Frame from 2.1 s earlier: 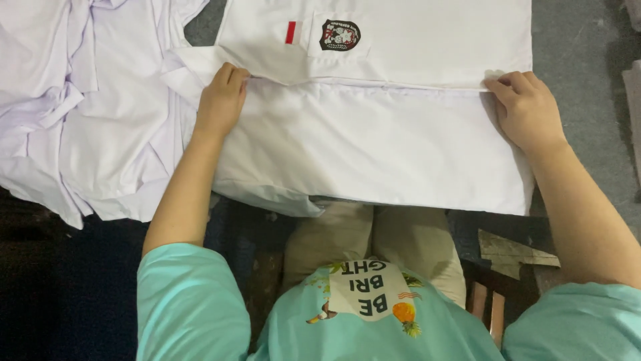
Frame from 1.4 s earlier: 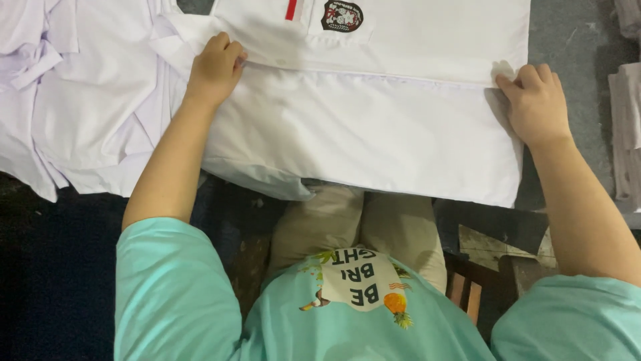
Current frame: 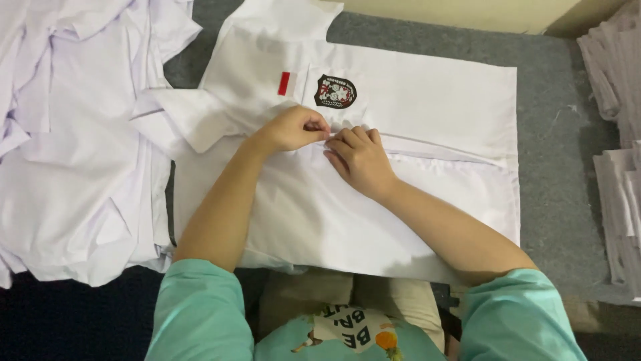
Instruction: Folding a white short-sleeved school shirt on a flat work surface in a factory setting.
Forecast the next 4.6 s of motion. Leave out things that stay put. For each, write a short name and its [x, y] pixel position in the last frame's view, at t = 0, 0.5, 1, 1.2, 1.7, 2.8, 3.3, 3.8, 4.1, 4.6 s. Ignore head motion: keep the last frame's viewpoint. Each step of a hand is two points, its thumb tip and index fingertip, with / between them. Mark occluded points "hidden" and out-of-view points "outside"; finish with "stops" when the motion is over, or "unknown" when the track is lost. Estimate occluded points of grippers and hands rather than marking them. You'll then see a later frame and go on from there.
left hand: [328, 137]/[330, 134] [326, 137]/[329, 134] [327, 137]/[330, 135] [326, 136]/[330, 135] [326, 137]/[328, 133] [330, 147]/[332, 143] [326, 147]/[325, 147] [325, 142]/[327, 143] [330, 139]/[334, 133] [329, 145]/[330, 139]
right hand: [329, 155]/[330, 149] [326, 151]/[326, 153] [328, 149]/[321, 144] [329, 149]/[325, 147] [331, 148]/[334, 148] [332, 143]/[338, 141] [341, 142]/[338, 142] [342, 139]/[334, 141] [353, 151]/[346, 150] [382, 159]/[385, 162]

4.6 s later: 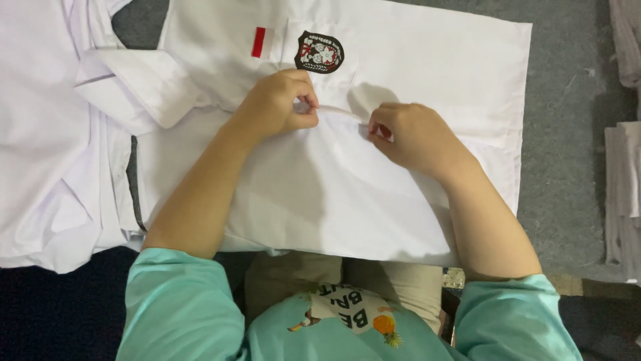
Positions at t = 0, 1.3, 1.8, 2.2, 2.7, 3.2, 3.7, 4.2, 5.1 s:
left hand: [312, 118]/[313, 111] [367, 117]/[365, 113] [369, 113]/[373, 108] [369, 107]/[372, 105] [370, 112]/[373, 109] [373, 116]/[375, 113] [366, 124]/[368, 117] [370, 124]/[366, 122] [372, 119]/[375, 116]
right hand: [372, 135]/[375, 138] [374, 137]/[368, 128] [373, 133]/[376, 127] [378, 121]/[380, 120] [378, 120]/[382, 120] [377, 116]/[388, 112] [378, 117]/[384, 118] [378, 116]/[382, 117] [433, 134]/[429, 127]

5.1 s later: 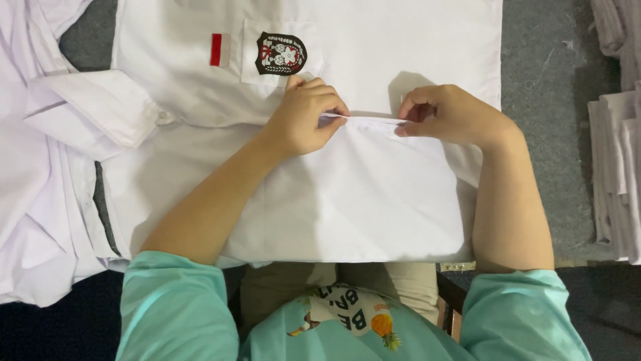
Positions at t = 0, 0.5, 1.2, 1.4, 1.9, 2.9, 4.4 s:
left hand: [342, 121]/[344, 118] [343, 129]/[340, 123] [408, 113]/[405, 109] [406, 110]/[407, 106] [402, 109]/[405, 112] [404, 113]/[408, 112] [400, 119]/[400, 119]
right hand: [404, 133]/[399, 125] [415, 146]/[410, 127] [411, 139]/[412, 129] [415, 138]/[413, 127] [412, 140]/[412, 130] [414, 123]/[415, 124] [414, 114]/[418, 118]

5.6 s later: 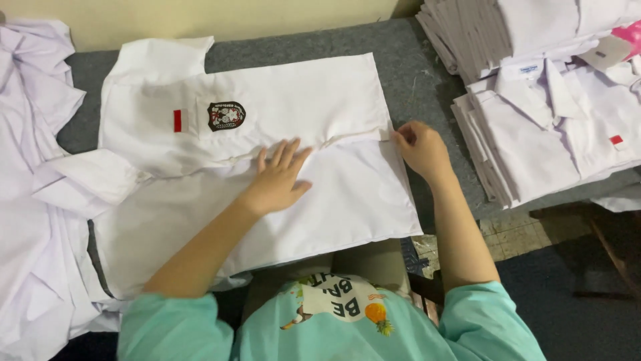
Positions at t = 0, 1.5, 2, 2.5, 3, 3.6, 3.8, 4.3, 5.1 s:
white short-sleeved school shirt with badge: [250, 157] [258, 156] [260, 155] [260, 155] [269, 159] [266, 172] [268, 171] [287, 179] [273, 232]
left hand: [310, 185]/[309, 151] [106, 170]/[89, 171] [104, 168]/[89, 171] [108, 192]/[64, 196] [108, 171]/[96, 177] [140, 157]/[120, 163] [206, 258]/[202, 295] [250, 268]/[259, 287] [131, 266]/[100, 260]
right hand: [396, 138]/[399, 136] [386, 124]/[401, 124] [390, 122]/[396, 125] [389, 123]/[405, 137] [409, 137]/[428, 152] [424, 174]/[438, 179] [423, 128]/[435, 118] [467, 150]/[478, 152] [394, 134]/[410, 127]

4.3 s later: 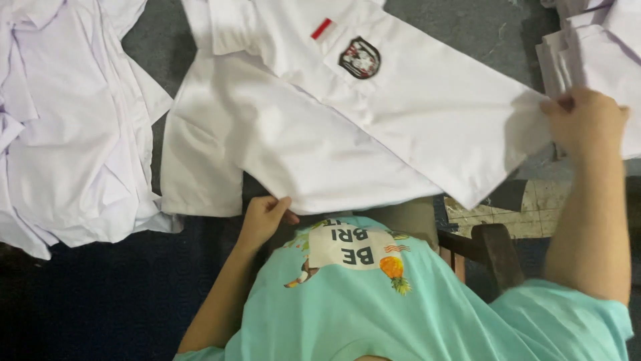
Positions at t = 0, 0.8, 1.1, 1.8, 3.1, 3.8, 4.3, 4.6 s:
white short-sleeved school shirt with badge: [335, 115] [317, 165] [316, 156] [360, 150] [359, 146] [354, 154] stops
left hand: [290, 198]/[296, 218] [182, 179]/[155, 170] [176, 152]/[169, 158] [253, 79]/[240, 63] [249, 184]/[231, 192] [182, 88]/[159, 78] [177, 85]/[157, 76] [162, 87]/[152, 59]
right hand: [544, 104]/[556, 109] [464, 74]/[482, 69] [454, 73]/[471, 77] [508, 71]/[540, 50] [485, 163]/[488, 174] [531, 104]/[542, 117] [529, 72]/[550, 81] [547, 72]/[559, 82]

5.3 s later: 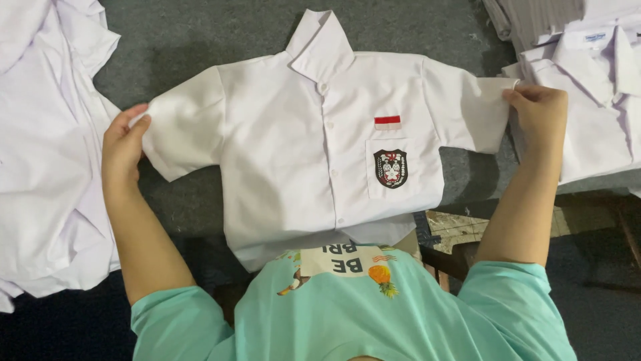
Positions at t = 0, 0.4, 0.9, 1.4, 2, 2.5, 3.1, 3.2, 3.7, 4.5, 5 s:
left hand: [146, 117]/[146, 105] [356, 80]/[350, 59] [438, 86]/[422, 60] [443, 97]/[428, 61] [454, 110]/[437, 76] [418, 108]/[417, 68] [142, 143]/[118, 137] [138, 130]/[126, 126] [155, 132]/[127, 106] [186, 128]/[130, 82] [292, 51]/[287, 50]
right hand: [508, 94]/[510, 92] [496, 88]/[494, 99] [501, 98]/[501, 87] [516, 109]/[519, 97] [529, 128]/[530, 115] [467, 108]/[483, 92] [299, 114]/[292, 91] [249, 127]/[242, 103] [207, 114]/[203, 83] [280, 82]/[282, 51] [320, 75]/[338, 78]

